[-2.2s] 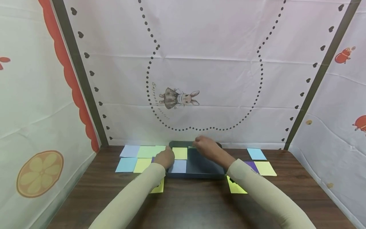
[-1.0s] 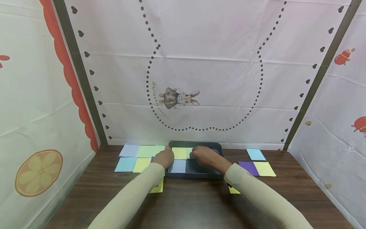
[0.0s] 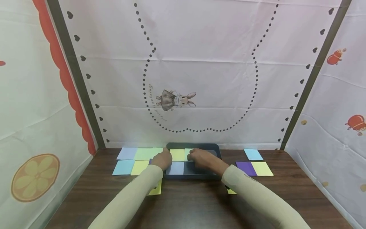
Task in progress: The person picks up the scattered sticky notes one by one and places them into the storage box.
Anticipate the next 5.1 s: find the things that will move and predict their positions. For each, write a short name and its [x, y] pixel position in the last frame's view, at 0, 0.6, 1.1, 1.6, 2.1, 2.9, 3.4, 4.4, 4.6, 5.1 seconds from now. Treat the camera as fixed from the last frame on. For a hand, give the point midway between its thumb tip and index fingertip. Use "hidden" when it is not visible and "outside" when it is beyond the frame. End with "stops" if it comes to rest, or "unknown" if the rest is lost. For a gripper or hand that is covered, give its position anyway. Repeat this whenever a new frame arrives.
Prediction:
bright yellow sticky note: [232, 191] [232, 191] [232, 191] [232, 191] [232, 191] [232, 191] [232, 191] [232, 191] [232, 191] [238, 184]
right hand: [184, 161] [185, 159] [190, 154] [198, 154] [205, 154] [212, 158] [217, 162] [220, 177] stops

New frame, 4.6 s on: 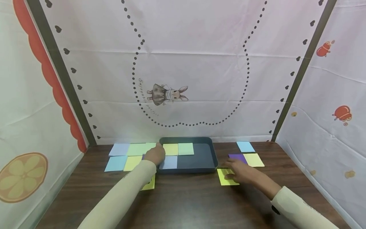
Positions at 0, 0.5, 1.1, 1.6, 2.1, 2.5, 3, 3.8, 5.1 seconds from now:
bright yellow sticky note: [228, 177] [228, 177] [228, 177] [231, 178] [232, 172] [229, 167] [218, 162] [201, 155] [183, 156]
right hand: [214, 172] [214, 173] [214, 173] [221, 168] [222, 163] [219, 158] [210, 154] [192, 148] [177, 158]

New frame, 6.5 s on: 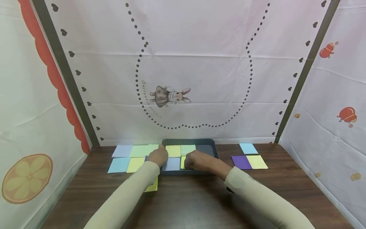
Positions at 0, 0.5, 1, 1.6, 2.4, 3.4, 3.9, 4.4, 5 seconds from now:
dark purple sticky note: [241, 162] [241, 162] [241, 162] [241, 162] [241, 162] [247, 163] [248, 163] [246, 161] [234, 146]
right hand: [179, 168] [184, 165] [197, 157] [217, 152] [232, 158] [231, 158] [233, 153] [231, 149] [221, 138]

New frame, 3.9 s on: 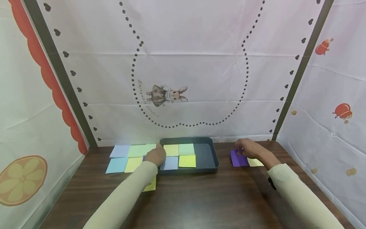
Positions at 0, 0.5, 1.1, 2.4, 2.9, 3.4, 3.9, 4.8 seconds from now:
dark purple sticky note: [240, 158] [237, 156] [224, 142] [203, 140] [200, 144] [199, 147] stops
right hand: [230, 151] [228, 147] [218, 136] [196, 137] [194, 142] [193, 151] [194, 153] [195, 153]

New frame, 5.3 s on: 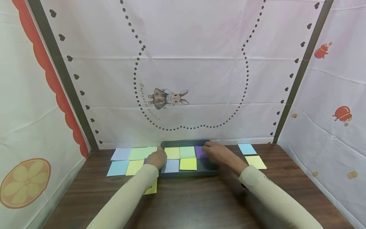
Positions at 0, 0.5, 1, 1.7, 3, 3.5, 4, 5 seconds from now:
pale yellow sticky note: [256, 162] [256, 162] [256, 162] [256, 162] [255, 165] [254, 169] [253, 170] [241, 160]
right hand: [197, 151] [207, 148] [220, 151] [237, 156] [243, 161] [244, 164] [244, 165] [233, 154]

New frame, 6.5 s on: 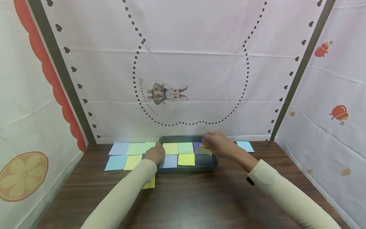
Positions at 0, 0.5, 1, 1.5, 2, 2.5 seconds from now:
pale yellow sticky note: [205, 150] [200, 155] [200, 159] [200, 160] stops
right hand: [196, 146] [193, 152] [192, 162] [194, 162] [195, 162] [213, 144]

